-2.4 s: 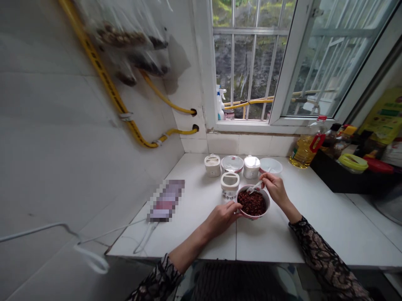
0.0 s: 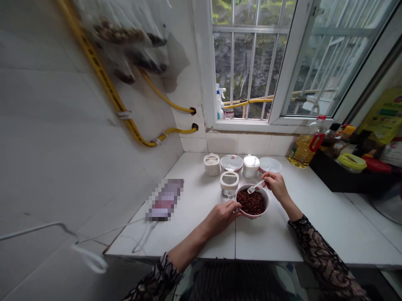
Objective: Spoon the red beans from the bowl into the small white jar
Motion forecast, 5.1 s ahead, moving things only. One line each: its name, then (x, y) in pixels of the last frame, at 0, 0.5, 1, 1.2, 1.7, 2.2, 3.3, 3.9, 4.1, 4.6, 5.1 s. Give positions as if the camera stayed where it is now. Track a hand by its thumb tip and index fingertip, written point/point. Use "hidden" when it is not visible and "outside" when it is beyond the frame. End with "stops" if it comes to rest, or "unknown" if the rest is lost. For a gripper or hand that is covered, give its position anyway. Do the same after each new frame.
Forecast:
small white plastic spoon: (257, 186) (244, 173) (256, 182) (254, 188) (256, 186) (256, 186) (256, 185) (243, 176) (256, 183) (254, 187) (253, 188)
right hand: (265, 178)/(262, 180) (253, 173)/(250, 173) (265, 175)/(262, 177) (261, 181)/(257, 184) (265, 178)/(261, 180) (265, 179)/(261, 180) (264, 178)/(261, 180) (254, 176)/(250, 178) (263, 177)/(260, 179) (263, 180)/(259, 181) (261, 181)/(257, 183)

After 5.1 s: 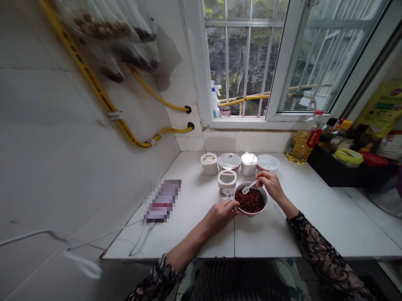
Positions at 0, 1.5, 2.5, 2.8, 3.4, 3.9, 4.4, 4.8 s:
small white plastic spoon: (251, 186) (250, 178) (252, 185) (244, 174) (255, 180) (255, 184) stops
right hand: (259, 179)/(255, 180) (258, 173)/(254, 176) (260, 178)/(257, 179) (254, 171)/(252, 172) (261, 174)/(257, 177) (263, 177)/(259, 179) (259, 179)/(255, 182) (260, 177)/(258, 179)

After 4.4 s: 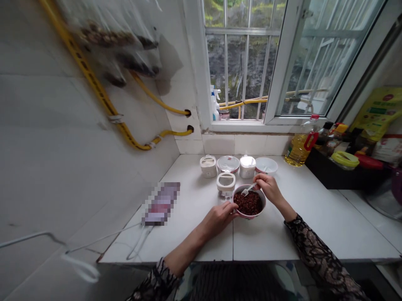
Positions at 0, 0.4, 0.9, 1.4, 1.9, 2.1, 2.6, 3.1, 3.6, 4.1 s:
small white plastic spoon: (250, 188) (251, 187) (245, 177) (234, 172) (247, 190) (251, 188) (252, 188) (247, 179) (236, 176) (247, 189)
right hand: (257, 182)/(254, 184) (259, 179)/(256, 181) (253, 173)/(251, 174) (245, 170)/(240, 173) (253, 183)/(250, 186) (259, 180)/(255, 183) (259, 180)/(256, 183) (255, 175)/(253, 176) (248, 173)/(244, 177) (254, 182)/(251, 185)

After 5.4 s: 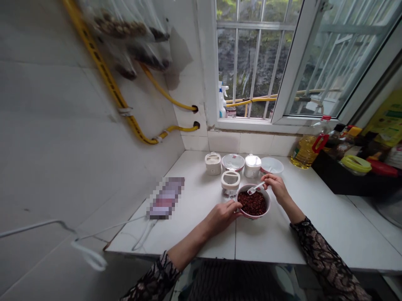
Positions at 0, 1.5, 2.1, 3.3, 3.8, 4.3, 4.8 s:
small white plastic spoon: (257, 187) (255, 190) (258, 188) (256, 188) (259, 186) (257, 189) (251, 178)

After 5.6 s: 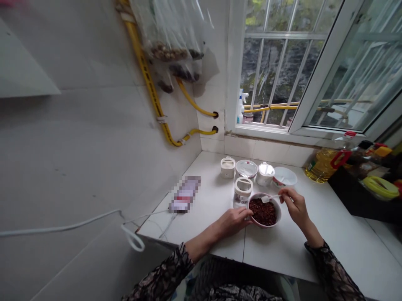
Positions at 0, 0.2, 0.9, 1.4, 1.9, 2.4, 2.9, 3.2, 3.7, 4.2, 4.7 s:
small white plastic spoon: (271, 197) (266, 201) (268, 199) (258, 182) (266, 193) (266, 198) (265, 200) (266, 199) (261, 181) (267, 192) (266, 198)
right hand: (283, 193)/(278, 195) (276, 196)/(273, 200) (278, 193)/(276, 196) (270, 184)/(266, 184) (276, 190)/(271, 193) (276, 192)/(274, 196) (275, 193)/(273, 198) (277, 193)/(275, 196) (272, 183)/(268, 184) (277, 189)/(272, 192) (277, 192)/(274, 197)

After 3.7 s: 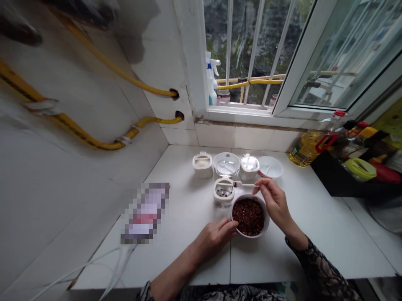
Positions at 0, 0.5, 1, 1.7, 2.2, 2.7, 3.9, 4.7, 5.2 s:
small white plastic spoon: (246, 185) (255, 198) (254, 202) (252, 191) (244, 191) (249, 202) (245, 184) (248, 203) (251, 201)
right hand: (260, 186)/(255, 187) (266, 193)/(260, 198) (266, 194)/(263, 200) (266, 187)/(262, 189) (258, 193)/(252, 196) (258, 194)/(254, 200) (259, 185)/(254, 186) (258, 196)/(253, 202) (262, 193)/(258, 199)

